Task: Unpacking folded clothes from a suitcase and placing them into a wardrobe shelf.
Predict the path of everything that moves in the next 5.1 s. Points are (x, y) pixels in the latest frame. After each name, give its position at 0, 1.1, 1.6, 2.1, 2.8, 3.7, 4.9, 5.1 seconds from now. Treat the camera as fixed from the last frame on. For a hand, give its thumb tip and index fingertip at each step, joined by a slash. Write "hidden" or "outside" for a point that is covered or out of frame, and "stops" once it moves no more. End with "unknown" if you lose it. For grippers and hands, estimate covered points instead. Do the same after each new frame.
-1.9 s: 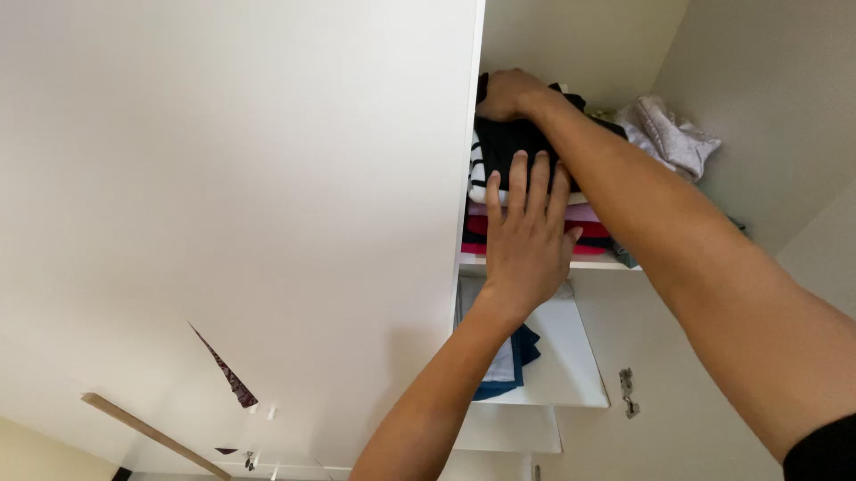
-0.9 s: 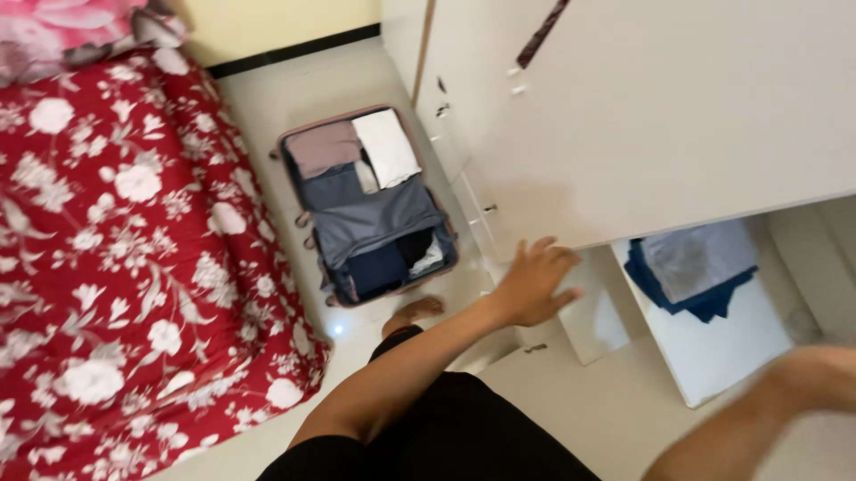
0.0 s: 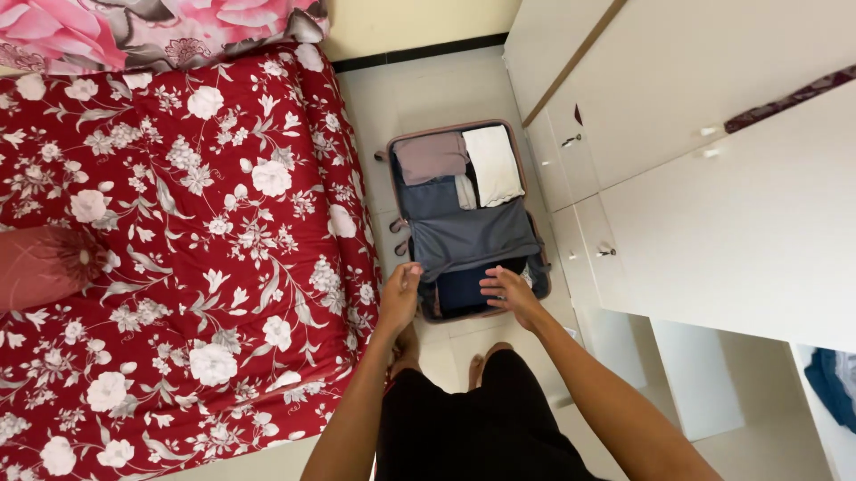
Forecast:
folded dusty pink garment: (431, 158) (440, 161) (445, 162) (445, 166) (446, 170) (436, 199) (471, 210) (481, 218)
left hand: (416, 266)/(419, 263) (452, 208)/(450, 200) (460, 213)/(459, 204) (460, 212)/(460, 203) (460, 213)/(459, 205) (461, 209)/(460, 202) (447, 194)/(458, 189) (467, 207)/(472, 198)
right hand: (500, 267)/(487, 272) (435, 184)/(435, 168) (440, 169)/(440, 154) (434, 187)/(431, 165) (447, 180)/(440, 168) (450, 195)/(444, 186) (485, 208)/(486, 195) (496, 216)/(503, 202)

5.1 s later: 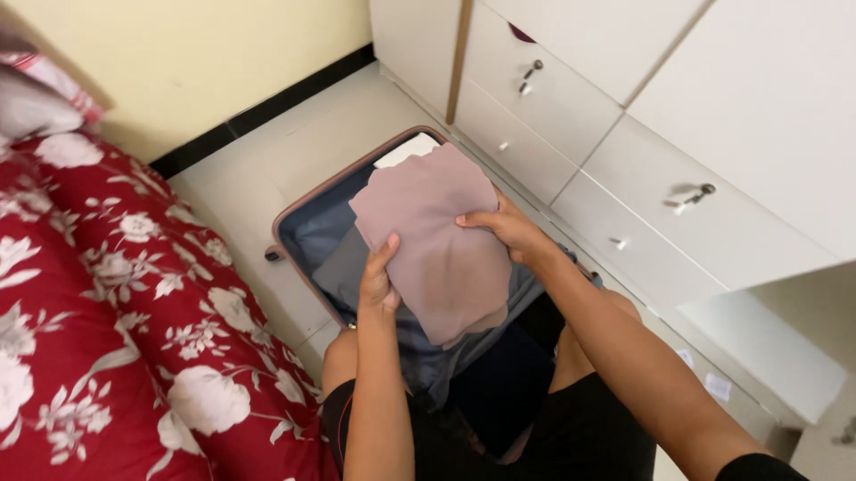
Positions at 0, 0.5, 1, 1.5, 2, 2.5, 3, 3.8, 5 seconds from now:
folded dusty pink garment: (433, 243) (704, 309) outside outside outside outside (792, 321) outside outside
folded grey garment: (341, 267) (341, 267) (341, 267) (341, 267) (341, 267) (341, 267) (341, 267) (341, 267) (391, 247)
left hand: (392, 238)/(397, 218) (607, 289)/(592, 251) outside outside (818, 358)/(785, 333) (796, 359)/(780, 313) (709, 387)/(695, 362) (709, 338)/(697, 318) (436, 305)/(423, 293)
right hand: (460, 220)/(458, 185) (731, 315)/(705, 258) outside outside outside (821, 328)/(832, 329) (751, 327)/(797, 311) (733, 320)/(745, 312) (396, 247)/(419, 252)

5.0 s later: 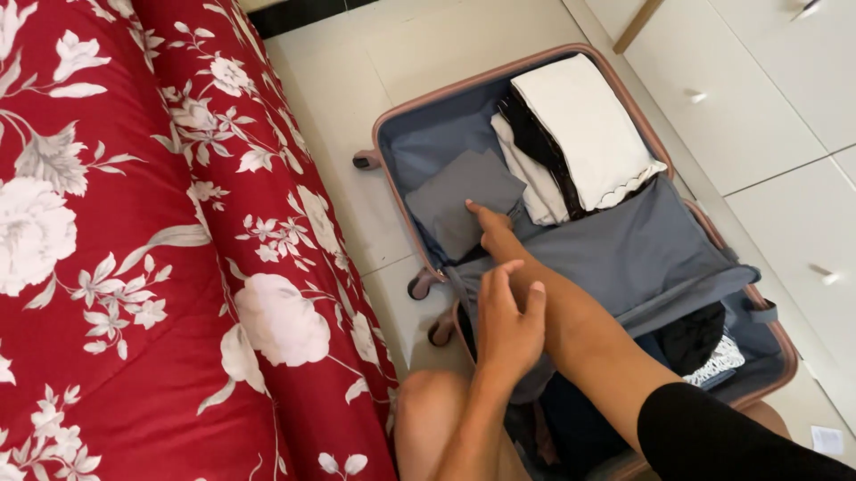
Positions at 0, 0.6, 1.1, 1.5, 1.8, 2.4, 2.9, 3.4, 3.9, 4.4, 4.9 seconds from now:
folded grey garment: (464, 200) (493, 203) (791, 355) outside outside outside outside outside outside outside outside
left hand: (537, 285)/(518, 263) (508, 283)/(496, 267) (663, 295)/(658, 287) outside outside outside outside outside outside outside outside
right hand: (472, 202)/(494, 218) (505, 209)/(507, 201) (845, 388)/(802, 317) outside outside outside unknown

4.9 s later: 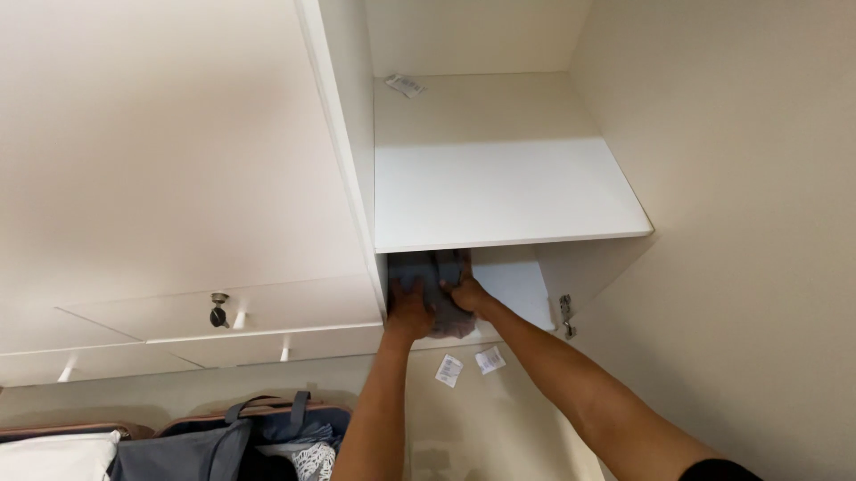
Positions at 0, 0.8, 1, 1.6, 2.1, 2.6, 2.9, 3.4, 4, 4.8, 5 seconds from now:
folded grey garment: (432, 281) (418, 304) (420, 310) (439, 288) (401, 350) stops
grey suitcase divider flap: (181, 457) (181, 457) (181, 457) (181, 457) (181, 457) outside outside outside outside stops
left hand: (434, 311)/(418, 272) (436, 341)/(411, 297) (434, 340)/(414, 295) (434, 336)/(410, 300) outside/(307, 456) outside outside outside outside outside outside
right hand: (443, 282)/(465, 263) (438, 271)/(454, 263) (409, 264)/(414, 252) (405, 286)/(407, 267) (431, 370)/(431, 337) (273, 462)/(279, 445) outside outside outside outside outside

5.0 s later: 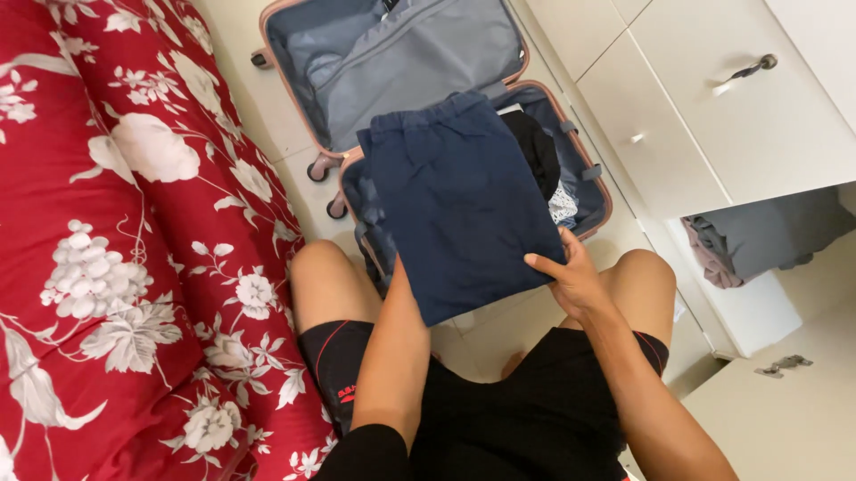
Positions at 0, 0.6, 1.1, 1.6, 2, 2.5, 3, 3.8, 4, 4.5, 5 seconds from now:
folded navy shorts: (461, 207) (425, 170) (342, 164) (381, 166) (543, 223) outside outside outside outside outside outside
left hand: (403, 181)/(433, 165) (373, 150)/(404, 136) (384, 148)/(416, 139) (401, 138)/(433, 138) (664, 16)/(683, 76) unknown
right hand: (527, 256)/(532, 223) (488, 260)/(468, 253) (435, 251)/(429, 233) (552, 207)/(508, 191) outside unknown

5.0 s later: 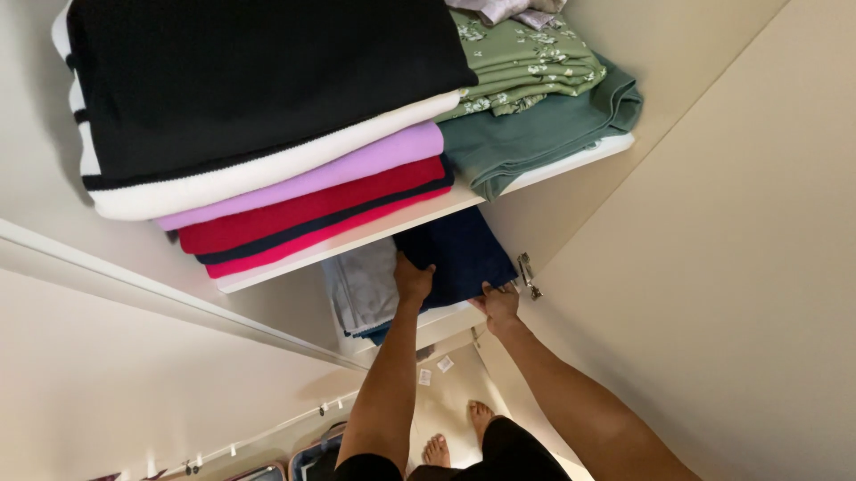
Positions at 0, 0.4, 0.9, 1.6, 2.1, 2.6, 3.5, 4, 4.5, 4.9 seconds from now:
folded navy shorts: (456, 254) (455, 240) (436, 241) (424, 244) (424, 244) (424, 244) hidden hidden hidden hidden
left hand: (433, 266)/(406, 248) (454, 291)/(429, 256) (441, 327)/(431, 294) outside outside outside outside outside outside outside
right hand: (481, 285)/(488, 275) (485, 273)/(500, 266) (447, 313)/(456, 278) outside outside outside outside outside outside outside

